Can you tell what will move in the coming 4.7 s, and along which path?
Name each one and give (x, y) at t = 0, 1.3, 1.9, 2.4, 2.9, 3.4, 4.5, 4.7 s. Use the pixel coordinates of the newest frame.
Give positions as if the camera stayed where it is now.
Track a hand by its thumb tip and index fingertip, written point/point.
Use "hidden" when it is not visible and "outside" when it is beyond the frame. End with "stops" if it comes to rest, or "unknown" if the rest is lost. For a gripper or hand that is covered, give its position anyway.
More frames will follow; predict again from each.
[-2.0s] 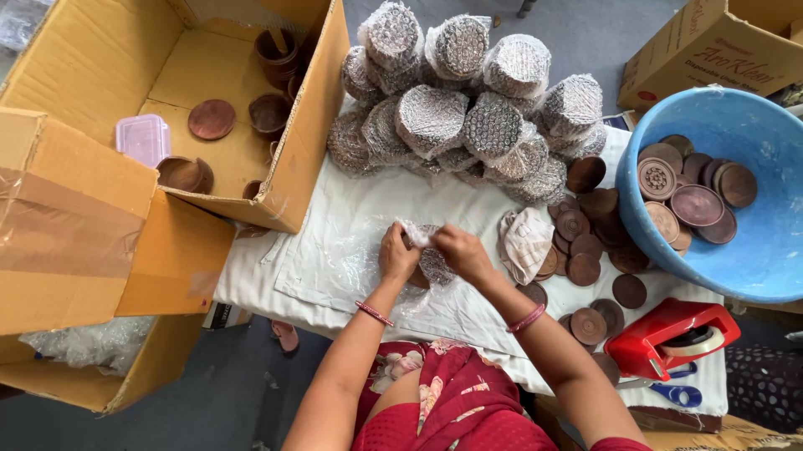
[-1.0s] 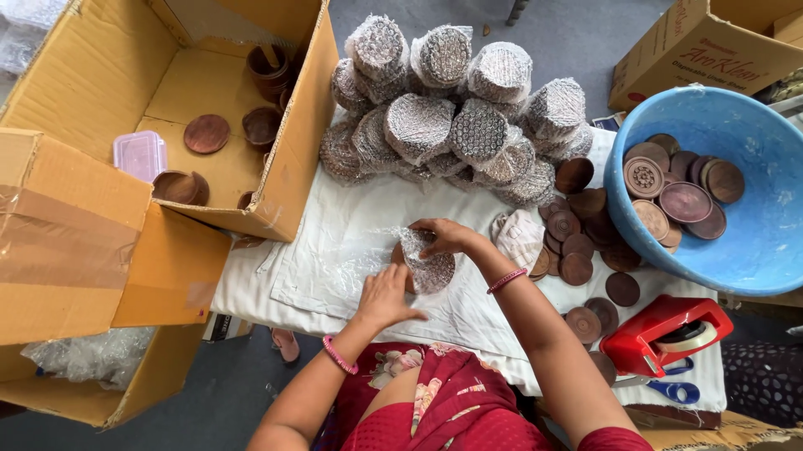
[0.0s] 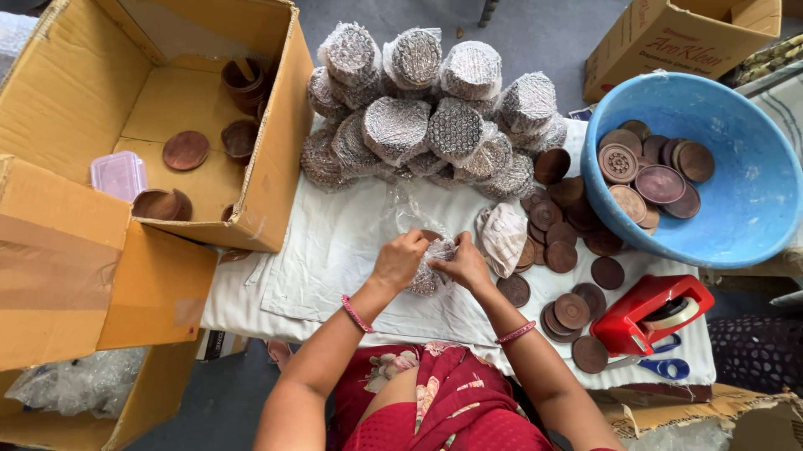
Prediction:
bubble-wrapped wooden coaster set: (429, 263) (421, 257) (418, 255) (413, 257) (419, 254) (420, 256) (419, 264) (414, 251)
left hand: (416, 250)/(421, 247) (437, 290)/(420, 252) (436, 288)/(426, 253) (443, 279)/(421, 251) (419, 295)/(410, 283) (415, 295)/(415, 263) (408, 297)/(414, 282) (407, 277)/(410, 260)
right hand: (430, 264)/(459, 244) (428, 268)/(457, 235) (412, 213)/(429, 204) (417, 237)/(413, 234) (429, 283)/(419, 270) (419, 300)/(416, 278) (429, 303)/(421, 295) (426, 269)/(420, 265)

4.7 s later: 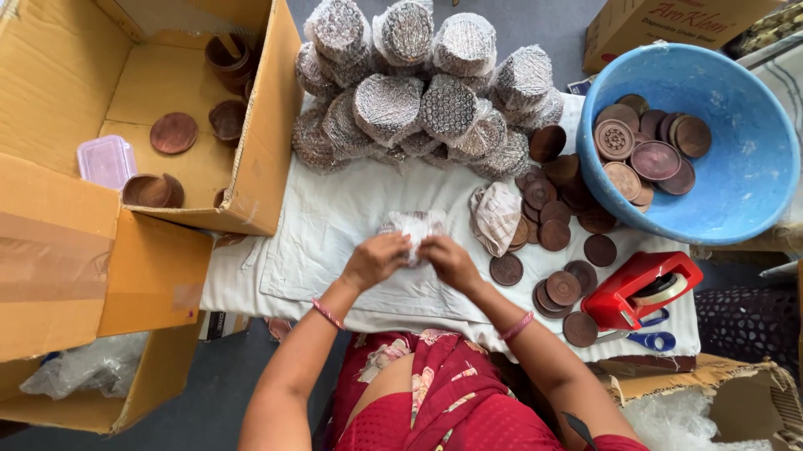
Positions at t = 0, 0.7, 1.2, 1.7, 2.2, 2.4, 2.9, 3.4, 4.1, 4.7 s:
bubble-wrapped wooden coaster set: (413, 236) (409, 222) stops
left hand: (406, 262)/(409, 245) (407, 263)/(412, 237) (411, 243)/(418, 217) (403, 231)/(410, 217) (406, 241)/(405, 227) (402, 236)/(410, 219) (402, 232)/(407, 231) (406, 234)/(407, 229) (408, 237)/(409, 229) (412, 243)/(409, 232)
right hand: (425, 254)/(419, 250) (409, 258)/(411, 247) (418, 238)/(418, 230) (418, 243)/(412, 230) (418, 233)/(419, 227) (415, 236)/(418, 233) (412, 246)/(414, 237) (412, 244)/(417, 232) (411, 241)/(407, 230) (421, 230)/(419, 226)

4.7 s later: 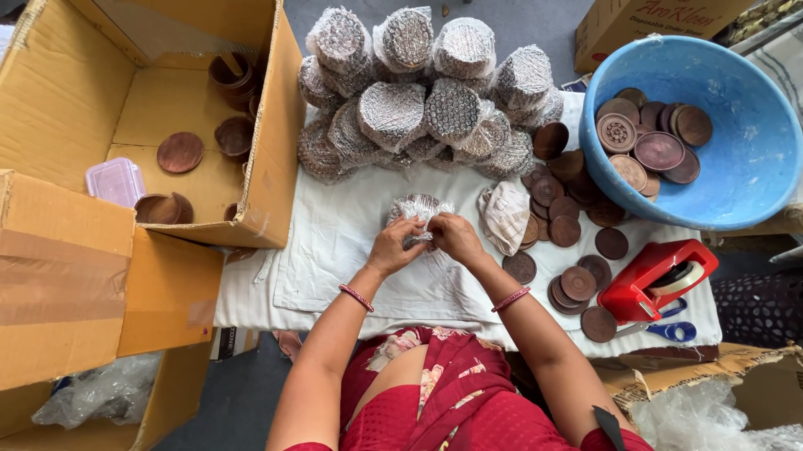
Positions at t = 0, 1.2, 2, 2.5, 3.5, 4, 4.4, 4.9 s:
strip of clear tape: hidden hidden hidden hidden hidden (654, 313) (630, 317) (643, 315)
left hand: (425, 245)/(421, 235) (421, 246)/(421, 234) (420, 249)/(425, 241) (424, 259)/(427, 242) (436, 254)/(436, 237) stops
right hand: (432, 232)/(430, 229) (429, 251)/(421, 237) (438, 258)/(432, 251) (438, 263)/(431, 251) (661, 294)/(658, 293) (681, 298)/(674, 302) (634, 312)/(629, 315) (642, 307)/(633, 312)

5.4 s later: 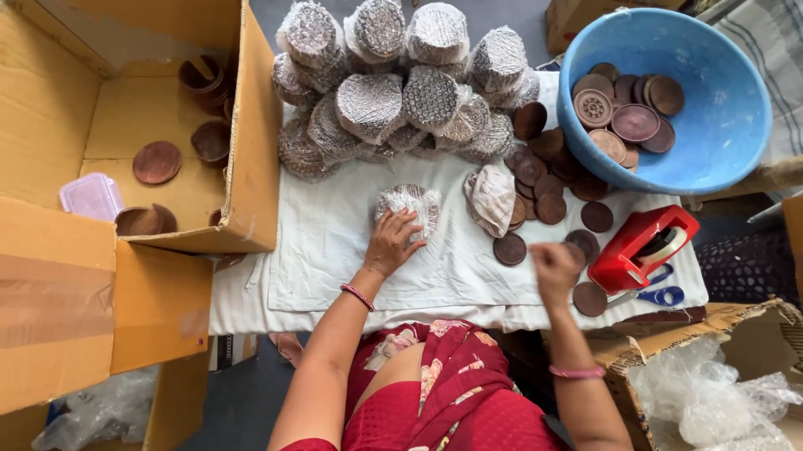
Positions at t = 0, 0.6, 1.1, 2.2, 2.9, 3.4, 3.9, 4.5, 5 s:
bubble-wrapped wooden coaster set: (408, 212) (410, 211) (412, 211) (411, 214) (410, 211) (400, 208) (365, 94) (358, 90) (337, 82)
strip of clear tape: (543, 265) (419, 239) (421, 238) (430, 246) hidden hidden hidden hidden hidden
left hand: (426, 244)/(419, 225) (420, 241)/(411, 227) (417, 243)/(419, 230) (420, 244)/(422, 236) (419, 246)/(422, 214) (357, 203)/(381, 199) (336, 91)/(328, 85) (327, 66)/(322, 69) (300, 66)/(302, 73)
right hand: (532, 249)/(533, 249) (425, 237)/(421, 247) (424, 236)/(424, 251) (435, 266)/(442, 261) (438, 262)/(442, 256) (434, 217)/(435, 198) (422, 206)/(425, 181) (452, 225)/(450, 215) (460, 229)/(457, 222)

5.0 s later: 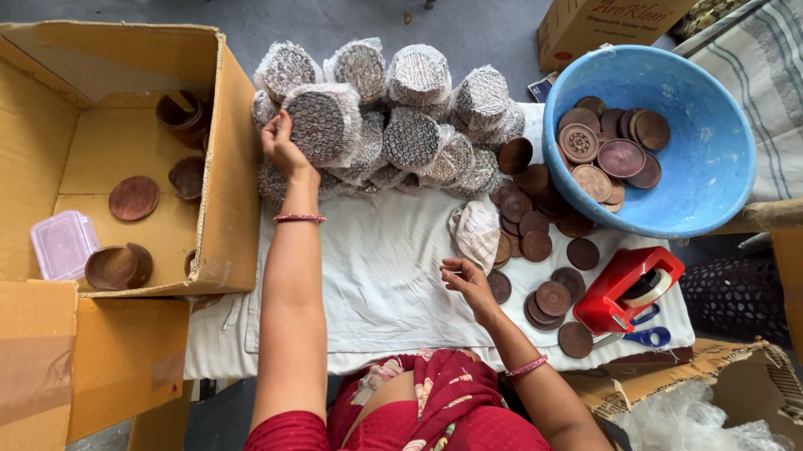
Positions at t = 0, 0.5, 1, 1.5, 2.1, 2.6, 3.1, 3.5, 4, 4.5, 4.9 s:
bubble-wrapped wooden coaster set: (320, 124) (285, 163) (282, 157) (286, 151) (283, 159) stops
dark wooden coaster holder: (187, 177) (187, 177) (187, 177) (187, 177) (187, 177) (207, 181) (178, 177) (373, 243) (412, 261) (406, 268) (401, 271)
crumpled white rag: (476, 233) (476, 233) (476, 233) (476, 233) (476, 233) (476, 233) (476, 233) (476, 225) (397, 261) (413, 275) (399, 258)
left hand: (280, 112)/(283, 116) (250, 169)/(253, 186) (271, 176)/(254, 169) (262, 171)/(255, 165) (251, 174)/(253, 175) (197, 199)/(210, 174) (147, 146)/(159, 149) (353, 207)/(372, 220) (384, 246)/(399, 247) (390, 246)/(404, 251) (382, 249)/(396, 248)
right hand: (446, 273)/(443, 262) (446, 279)/(443, 272) (440, 284)/(437, 278) (434, 293)/(432, 288) (434, 296)/(432, 291) (433, 298)/(434, 290) (443, 284)/(443, 276) (470, 253)/(472, 227) (390, 292)/(397, 262) (411, 274)/(410, 256) (395, 247)/(398, 242)

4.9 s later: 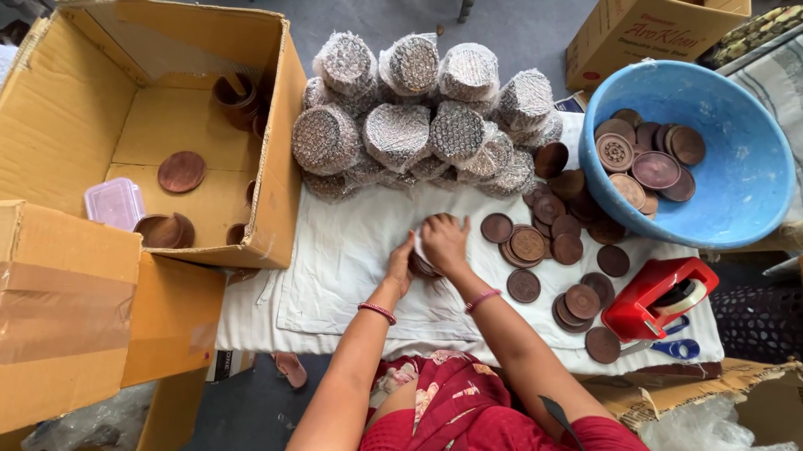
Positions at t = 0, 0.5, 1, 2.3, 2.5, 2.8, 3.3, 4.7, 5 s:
crumpled white rag: (427, 242) (423, 240) (421, 241) (425, 234) (436, 256) (421, 242) (423, 255) (428, 242) (419, 246)
left hand: (410, 232)/(422, 234) (395, 226)/(412, 232) (383, 224)/(415, 229) (406, 227)/(416, 232) (408, 227)/(418, 231) (407, 229)/(413, 230) (402, 235)/(420, 234) (406, 231)/(416, 231) (391, 230)/(412, 231)
right hand: (424, 230)/(426, 226) (417, 224)/(420, 212) (414, 228)/(417, 221) (417, 218)/(420, 209) (425, 244)/(434, 221) (410, 221)/(413, 205) (395, 265)/(403, 232) (419, 223)/(422, 209) (406, 233)/(410, 224)

